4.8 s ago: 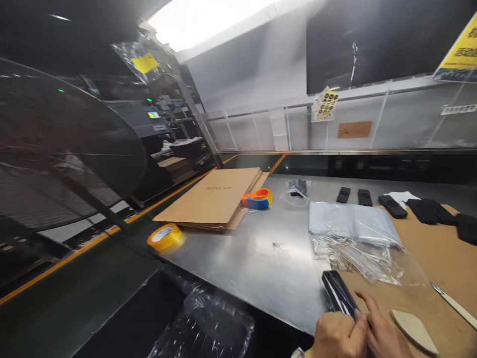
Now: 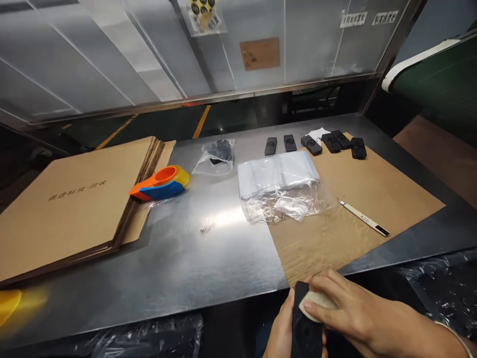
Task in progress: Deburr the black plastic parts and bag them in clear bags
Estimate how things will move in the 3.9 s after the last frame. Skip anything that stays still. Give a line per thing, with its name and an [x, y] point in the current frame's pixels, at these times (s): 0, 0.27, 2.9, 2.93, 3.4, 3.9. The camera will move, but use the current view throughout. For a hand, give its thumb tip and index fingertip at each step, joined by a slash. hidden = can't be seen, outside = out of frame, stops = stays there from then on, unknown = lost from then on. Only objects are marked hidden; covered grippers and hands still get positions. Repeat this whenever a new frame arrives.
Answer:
black plastic shell: [306, 326] [312, 335] hidden hidden [288, 317] [289, 311]
beige wedge-shaped pad: [316, 303] [325, 312] [313, 295] [315, 294] [329, 237] [332, 234]
left hand: [289, 285]/[323, 323] [298, 292]/[331, 343] unknown
right hand: [340, 321]/[307, 306] [349, 326]/[309, 316] [324, 316]/[298, 299] [324, 311]/[299, 295] [332, 243]/[325, 232] [310, 266]/[298, 258]

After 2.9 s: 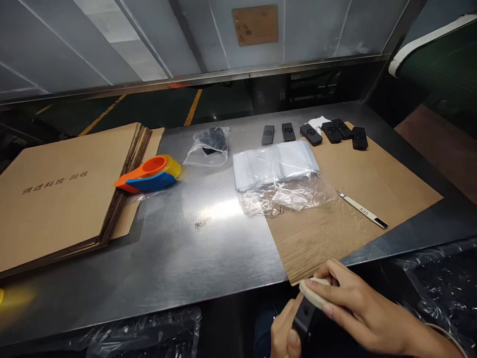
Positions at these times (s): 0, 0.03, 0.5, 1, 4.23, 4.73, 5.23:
black plastic shell: hidden hidden [287, 310] [288, 304] [241, 278] [225, 301] [229, 300]
beige wedge-shaped pad: [315, 291] [317, 289] [330, 230] [335, 228] stops
white utility knife: [363, 210] [363, 210] [363, 210] [363, 210] [293, 310] [289, 317] [284, 325]
right hand: [325, 312]/[299, 294] [325, 306]/[299, 290] [331, 236]/[324, 225] [312, 260]/[299, 253] [302, 313]/[287, 300] unknown

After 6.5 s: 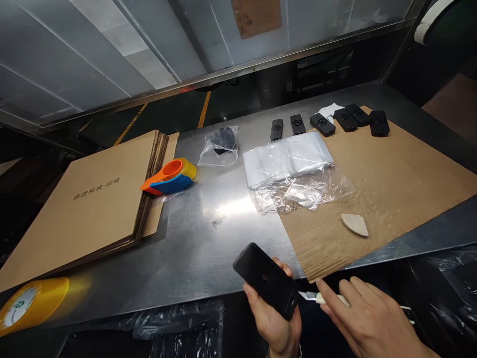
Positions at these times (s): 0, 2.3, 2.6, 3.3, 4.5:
black plastic shell: [266, 280] [320, 280] [331, 304] [311, 284] [316, 268]
white utility knife: [343, 300] [322, 303] [338, 261] [338, 293] [377, 197]
left hand: [246, 282]/[268, 262] [309, 266]/[323, 275] [313, 271]/[342, 299] [295, 270]/[317, 280] [302, 251]/[323, 256]
right hand: [330, 300]/[317, 281] [318, 305]/[331, 313] [327, 270]/[322, 256] [333, 312]/[329, 294] [375, 201]/[372, 200]

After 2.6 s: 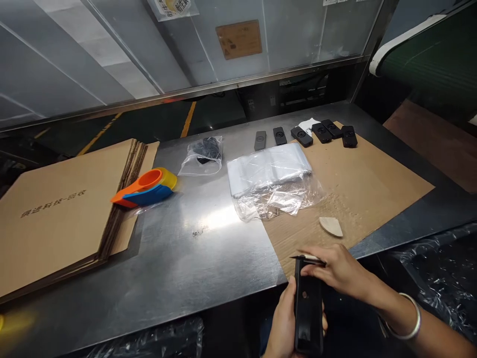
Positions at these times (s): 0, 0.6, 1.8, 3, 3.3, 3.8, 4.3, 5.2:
black plastic shell: [309, 303] [290, 286] [294, 270] [296, 231] [296, 231] [296, 231] [296, 231] [320, 270]
white utility knife: [313, 261] [315, 292] [348, 200] [356, 205] stops
clear plastic bag: hidden hidden hidden hidden [282, 200] [287, 188] [286, 198] [301, 229]
left hand: [293, 273]/[318, 297] [275, 274]/[296, 282] [282, 254]/[302, 258] [276, 219]/[281, 210] [280, 209]/[285, 195] [280, 203]/[284, 190] [276, 200]/[284, 196] [293, 239]/[301, 236]
right hand: [304, 269]/[300, 257] [311, 311]/[307, 294] [347, 204]/[345, 203] [279, 203]/[281, 199] [283, 195]/[284, 192] [290, 180]/[291, 183] [297, 192]/[293, 193] [323, 263]/[323, 278]

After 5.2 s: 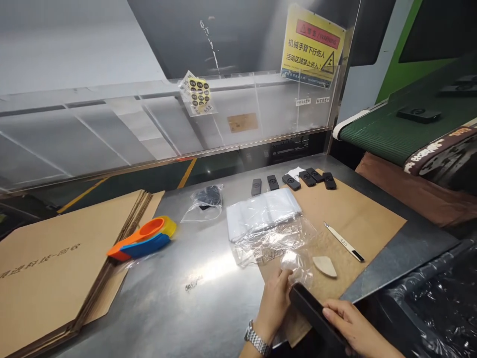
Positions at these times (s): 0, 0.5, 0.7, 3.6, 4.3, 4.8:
black plastic shell: [317, 316] [312, 297] [305, 289] hidden hidden hidden
black plastic shell: [418, 114] [418, 114] [418, 114] [418, 114] [333, 207] [286, 309]
clear plastic bag: [295, 271] [299, 281] [299, 283] hidden hidden hidden
left hand: [288, 283]/[296, 278] [298, 305]/[305, 296] [301, 316]/[309, 305] unknown
right hand: [319, 307]/[323, 328] [321, 297]/[313, 295] [317, 290]/[309, 280] outside/[467, 156] [345, 209]/[338, 196] [324, 276]/[314, 263]

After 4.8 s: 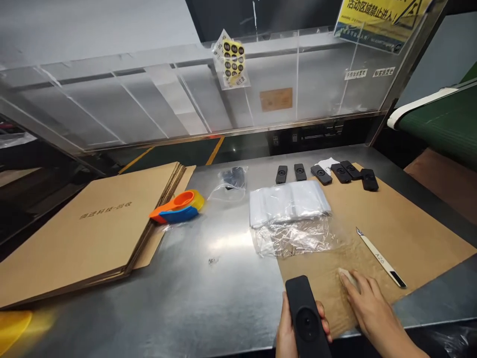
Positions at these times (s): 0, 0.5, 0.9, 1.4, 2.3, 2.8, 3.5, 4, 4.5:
black plastic shell: [306, 318] outside outside outside hidden hidden outside outside outside
beige wedge-shaped pad: [347, 277] [353, 343] outside outside outside outside outside outside outside
left hand: [289, 289]/[318, 301] [293, 337]/[310, 326] outside/[316, 348] outside unknown
right hand: [351, 291]/[340, 273] [363, 356]/[339, 319] outside/[336, 351] outside outside outside outside outside outside

